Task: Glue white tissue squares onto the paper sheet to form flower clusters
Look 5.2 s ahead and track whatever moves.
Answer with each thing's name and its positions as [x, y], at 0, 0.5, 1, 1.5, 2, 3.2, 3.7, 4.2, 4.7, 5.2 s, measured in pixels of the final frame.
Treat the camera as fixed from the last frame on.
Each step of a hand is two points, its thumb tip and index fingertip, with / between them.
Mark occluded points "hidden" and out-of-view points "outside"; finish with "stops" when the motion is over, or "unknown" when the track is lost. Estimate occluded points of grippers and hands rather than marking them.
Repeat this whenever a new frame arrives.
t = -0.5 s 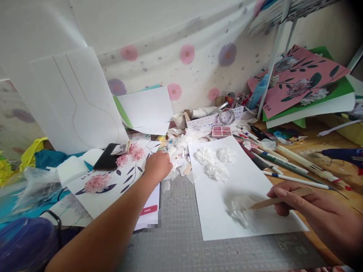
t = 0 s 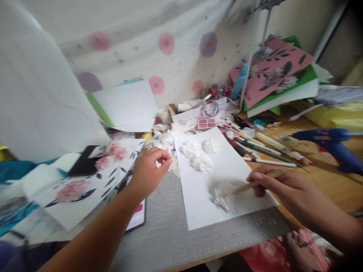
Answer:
pointed wooden stick: [256, 182] [261, 178] [252, 183] [230, 177] [252, 174] [252, 177] [263, 175] [275, 173] [260, 185] [251, 187]
left hand: [170, 161]/[171, 165] [217, 189]/[222, 195] [219, 194]/[224, 200] [221, 195]/[223, 193] [217, 190]/[221, 193] [220, 210]/[226, 210] [149, 160]/[144, 160] [181, 171]/[183, 173] [215, 193]/[217, 200] [217, 192]/[215, 202]
right hand: [251, 173]/[256, 194] [253, 168]/[257, 188] [242, 179]/[243, 191] [223, 174]/[230, 185] [245, 165]/[251, 185] [244, 166]/[248, 184] unknown

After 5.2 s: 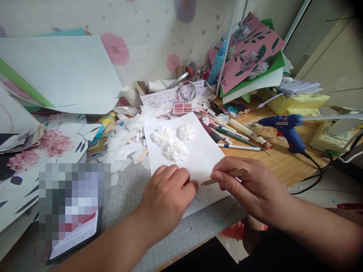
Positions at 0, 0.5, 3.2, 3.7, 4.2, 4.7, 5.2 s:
pointed wooden stick: [225, 178] [220, 179] hidden hidden [256, 161] [230, 176] [238, 165]
small white tissue square: hidden hidden hidden [105, 139] [112, 151] [140, 160] [169, 169]
left hand: [189, 185]/[186, 195] [192, 180]/[193, 184] [107, 147]/[102, 143] [108, 147]/[106, 141] [125, 150]/[128, 149] [184, 177]/[189, 181] [190, 185]/[195, 190]

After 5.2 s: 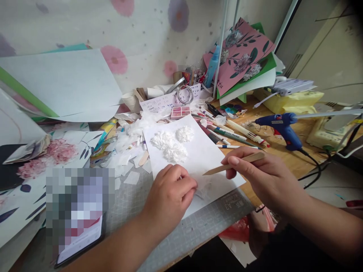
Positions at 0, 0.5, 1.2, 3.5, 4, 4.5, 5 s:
pointed wooden stick: [234, 165] [216, 178] [227, 161] hidden [227, 168] [190, 200] [241, 172]
small white tissue square: [169, 171] [200, 180] hidden hidden hidden hidden hidden
small white tissue square: hidden hidden hidden hidden hidden [148, 187] [192, 180]
left hand: [190, 186]/[195, 191] [192, 184]/[195, 186] [192, 191]/[197, 194] [149, 176]/[149, 171] [142, 172]/[144, 176] [142, 180]/[147, 185] [191, 177]/[190, 180]
right hand: [226, 159]/[226, 176] [207, 175]/[207, 184] [221, 152]/[222, 163] unknown

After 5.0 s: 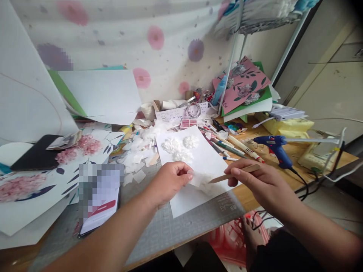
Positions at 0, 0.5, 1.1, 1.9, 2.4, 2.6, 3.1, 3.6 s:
pointed wooden stick: [234, 175] [227, 171] [223, 181] [218, 170] [242, 215] [242, 215] [232, 210] [214, 198]
small white tissue square: [196, 179] [206, 181] [208, 180] hidden hidden hidden hidden hidden
left hand: [195, 177]/[194, 179] [205, 177]/[203, 182] [203, 179]/[205, 183] [194, 180]/[199, 181] [203, 194]/[203, 180] [201, 192]/[203, 180] [197, 191]/[202, 181] [198, 193]/[204, 184]
right hand: [230, 169]/[227, 180] [222, 167]/[219, 175] [216, 179]/[215, 185] [216, 160]/[217, 173] [241, 219]/[230, 212] [240, 220]/[230, 211] [229, 212]/[219, 203] [220, 213]/[210, 202]

